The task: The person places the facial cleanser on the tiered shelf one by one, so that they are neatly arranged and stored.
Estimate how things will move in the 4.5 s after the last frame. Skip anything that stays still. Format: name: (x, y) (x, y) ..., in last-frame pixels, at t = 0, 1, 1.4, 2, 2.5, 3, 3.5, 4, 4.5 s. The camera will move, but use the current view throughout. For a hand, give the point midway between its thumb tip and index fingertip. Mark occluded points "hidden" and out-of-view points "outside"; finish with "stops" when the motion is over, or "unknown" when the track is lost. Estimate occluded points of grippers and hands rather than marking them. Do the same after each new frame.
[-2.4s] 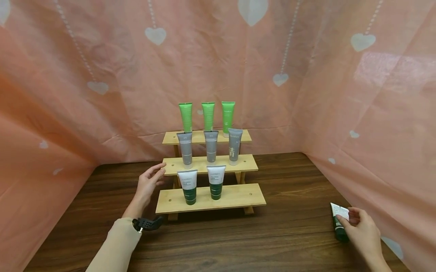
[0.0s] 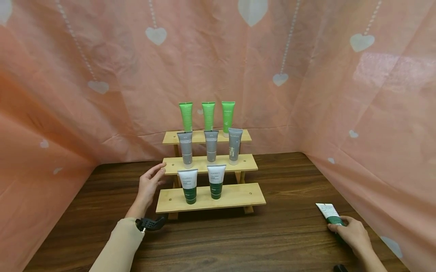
white and dark green cleanser tube: hidden (330, 206) (326, 201) (312, 195) (296, 192) (284, 187) (272, 181) (252, 180) (241, 181)

